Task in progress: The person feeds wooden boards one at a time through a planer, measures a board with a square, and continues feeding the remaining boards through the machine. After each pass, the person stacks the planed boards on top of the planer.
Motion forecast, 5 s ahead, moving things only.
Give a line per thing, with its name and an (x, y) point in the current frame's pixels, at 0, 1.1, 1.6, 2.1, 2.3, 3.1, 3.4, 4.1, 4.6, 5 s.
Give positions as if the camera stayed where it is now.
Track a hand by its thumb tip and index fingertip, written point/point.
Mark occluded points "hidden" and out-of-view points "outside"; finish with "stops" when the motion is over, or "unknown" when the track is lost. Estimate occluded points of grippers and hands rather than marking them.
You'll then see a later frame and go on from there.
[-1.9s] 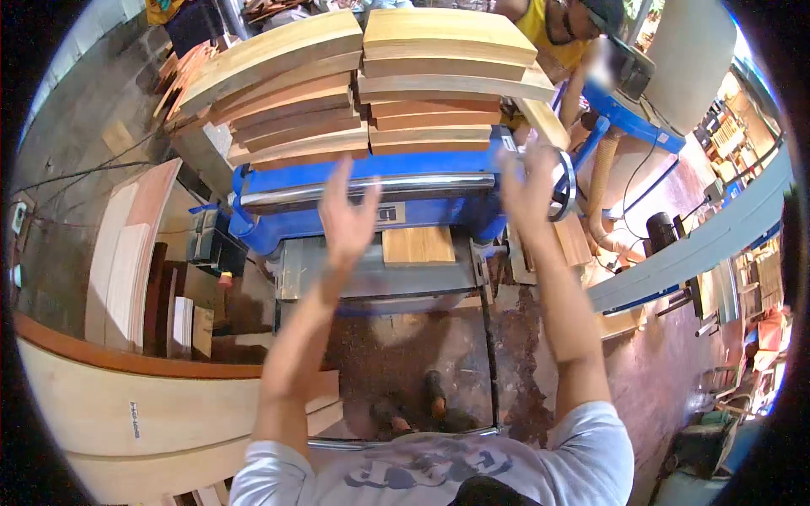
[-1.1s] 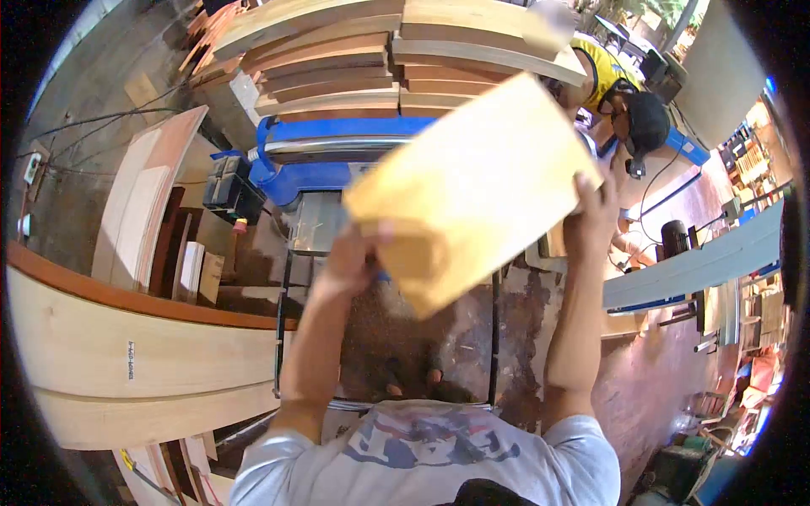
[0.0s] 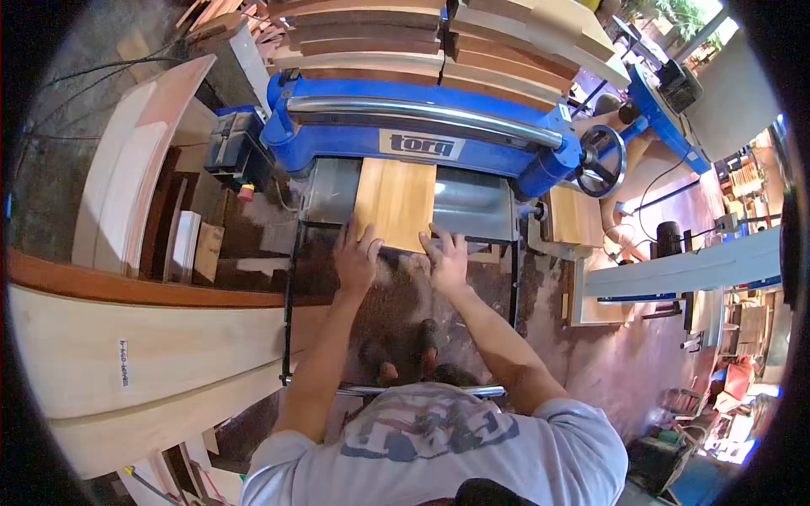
pale yellow wooden board: (395, 202) (415, 179) (415, 179) (415, 179) (415, 179) hidden hidden hidden hidden hidden
honey-colored grained wooden board: (565, 14) (565, 14) (551, 6) (591, 38) (616, 121) (464, 237) (472, 234) (474, 202) (481, 198) (485, 185)
left hand: (377, 243)/(369, 228) (381, 229)/(364, 209) (427, 173)/(397, 142) (549, 90)/(511, 55) (448, 147)/(437, 133) (436, 293)/(431, 281) (434, 286)/(414, 263) (445, 242)/(441, 228) (449, 230)/(445, 212) (438, 203)/(417, 183)
right hand: (418, 256)/(423, 236) (462, 183)/(462, 180) (600, 43)/(612, 60) (621, 85)/(612, 84) (652, 198)/(647, 183) (472, 287)/(493, 255) (478, 297)/(496, 266) (491, 259)/(497, 233) (505, 212)/(507, 206) (594, 52)/(582, 59)

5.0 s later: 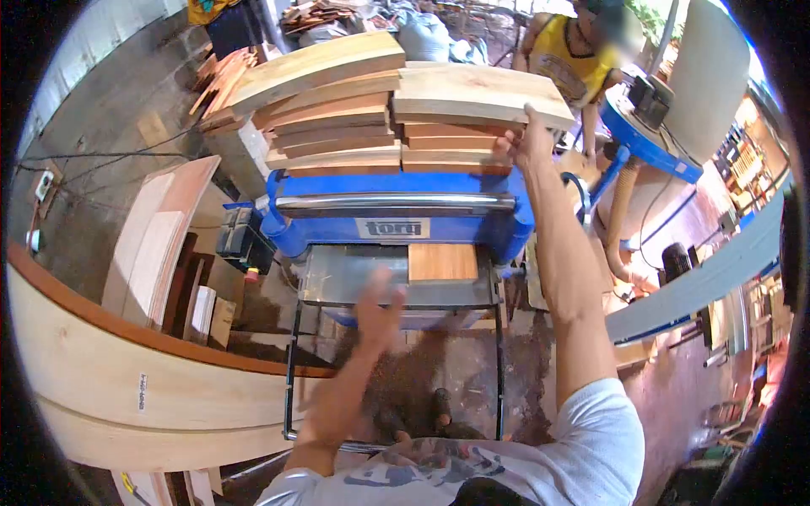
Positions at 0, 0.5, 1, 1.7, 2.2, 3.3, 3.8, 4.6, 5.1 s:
light yellow streaked wooden board: (316, 68) (319, 65) (308, 177) (436, 349) (422, 309) (424, 282) (418, 269) stops
golden brown wooden board: (325, 94) (325, 94) (325, 94) (325, 94) (325, 94) (325, 94) (325, 94) (324, 220) (413, 339)
left hand: (397, 279)/(380, 263) (247, 90)/(246, 99) (249, 276)/(263, 246) (404, 322)/(402, 307) (407, 374)/(394, 337) (410, 318)/(405, 292) (253, 140)/(269, 145) (292, 296)/(300, 278) (395, 408)/(363, 372)
right hand: (524, 105)/(519, 115) (391, 122)/(394, 122) (496, 218)/(486, 208) (465, 391)/(458, 383) (444, 351)/(426, 353) (437, 305)/(439, 322) (499, 124)/(499, 130) (416, 314)/(421, 290) (435, 338)/(434, 330)

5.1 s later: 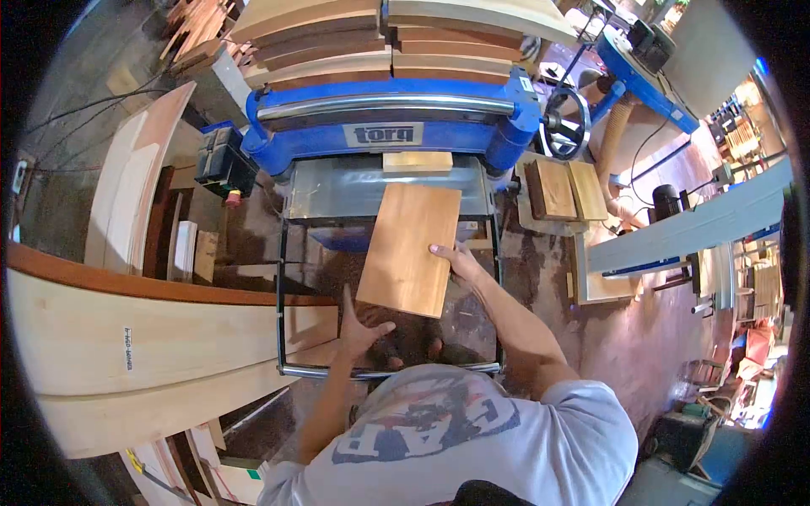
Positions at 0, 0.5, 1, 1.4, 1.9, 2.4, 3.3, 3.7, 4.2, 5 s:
golden brown wooden board: (409, 248) (420, 208) (417, 196) (422, 185) (418, 176) (408, 162) (408, 162) (408, 162) hidden hidden
orange-tan wooden board: (306, 14) (306, 14) (306, 14) (306, 14) (306, 14) (306, 14) (264, 84) (354, 247) (399, 218) (407, 192)
left hand: (392, 327)/(356, 289) (406, 271)/(384, 251) (403, 251)/(398, 227) (403, 234)/(399, 213) (404, 218)/(401, 196) (375, 155)/(355, 135) (262, 159)/(266, 148) (384, 326)/(379, 308) (390, 292)/(362, 245) (396, 239)/(376, 205)
right hand: (432, 247)/(430, 240) (437, 273)/(456, 226) (446, 249)/(447, 229) (446, 234)/(448, 215) (444, 217)/(445, 198) (436, 176)/(440, 163) (417, 219)/(418, 206) (377, 284)/(382, 262) (428, 231)/(434, 226) (429, 217)/(443, 196)

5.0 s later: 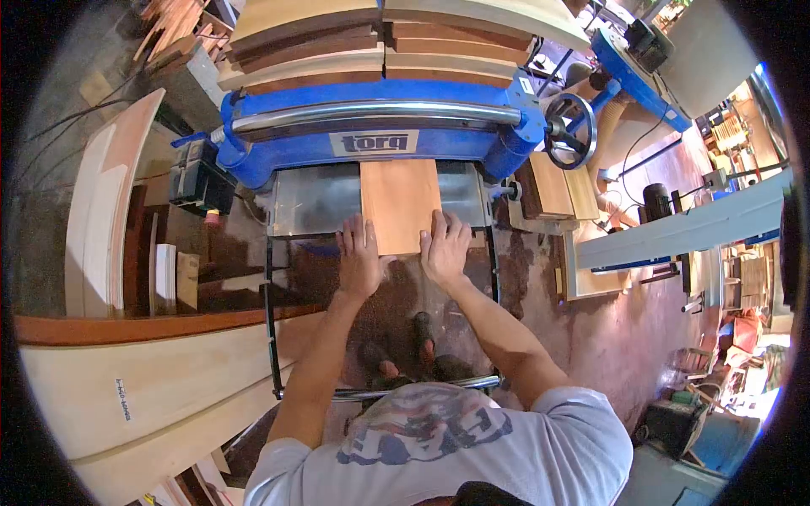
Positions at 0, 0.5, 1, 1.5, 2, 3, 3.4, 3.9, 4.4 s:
orange-tan wooden board: (401, 206) (400, 197) (387, 189) (397, 177) (397, 177) hidden hidden hidden hidden
long cream wooden board: (492, 13) (492, 13) (492, 13) (492, 13) (492, 13) (479, 1) (508, 88) (426, 292) (418, 235)
left hand: (391, 257)/(368, 222) (390, 237)/(371, 202) (395, 242)/(378, 215) (356, 180)/(320, 148) (337, 131)/(307, 104) (343, 132)/(322, 113) (421, 196)/(416, 169) (402, 316)/(390, 295) (431, 289)/(419, 264)
right hand: (426, 235)/(441, 212) (422, 215)/(440, 190) (400, 170)/(420, 126) (431, 145)/(455, 103) (442, 130)/(462, 89) (573, 27)/(568, 31) (530, 199)/(529, 171) (469, 354)/(464, 334) (450, 286)/(444, 277)

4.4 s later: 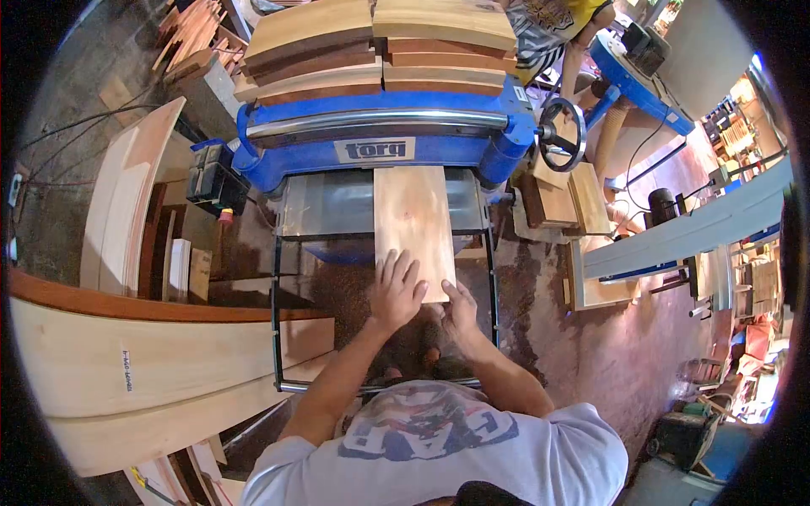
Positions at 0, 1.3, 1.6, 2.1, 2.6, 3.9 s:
long cream wooden board: (413, 233) (409, 188) (410, 182) (421, 179) stops
golden board with dark edge: (308, 29) (308, 29) (308, 29) (311, 27) (285, 119) (395, 216)
left hand: (426, 285)/(415, 262) (418, 228)/(399, 199) (294, 80)/(277, 89) (257, 41)/(255, 50) (262, 182)/(269, 168) (380, 271)/(357, 243)
right hand: (446, 284)/(441, 276) (425, 222)/(425, 207) (452, 201)/(451, 193) (466, 299)/(467, 297) (453, 280)/(455, 276) (421, 268)/(432, 235)

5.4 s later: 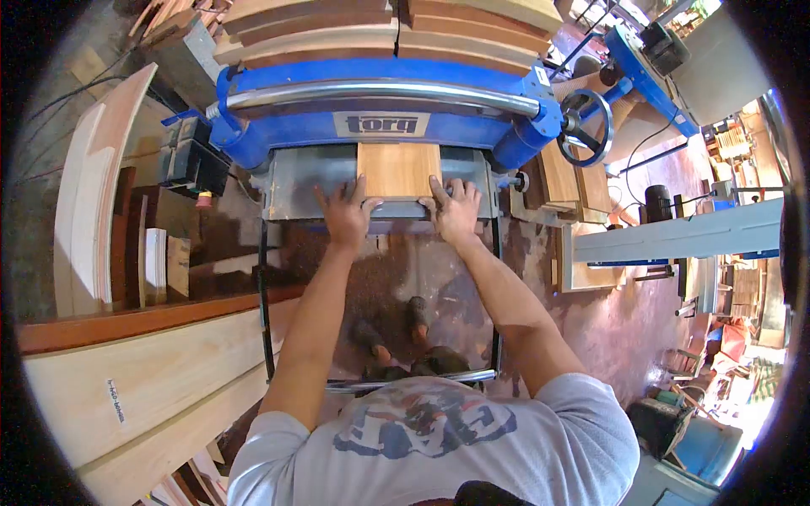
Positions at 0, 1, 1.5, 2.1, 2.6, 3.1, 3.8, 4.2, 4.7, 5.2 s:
yellow board with dark knot: (494, 8) (494, 8) outside (475, 113) (404, 248) (428, 210) (427, 196) (427, 195) (428, 197) (429, 180)
left hand: (379, 201)/(362, 175) (377, 304)/(367, 285) (355, 313)/(341, 297) (334, 299)/(323, 272) (389, 292)/(375, 280) (413, 278)/(398, 266) (401, 248)/(393, 229) (403, 246)/(394, 226) (391, 273)/(382, 262) (400, 219)/(400, 205)
right hand: (425, 199)/(433, 178) (536, 15)/(555, 14) (535, 12)/(542, 30) (560, 179)/(537, 161) (455, 231)/(452, 221) (454, 271)/(462, 243) (450, 249)/(458, 230) (449, 246)/(459, 226) (449, 284)/(467, 259) (456, 219)/(449, 201)

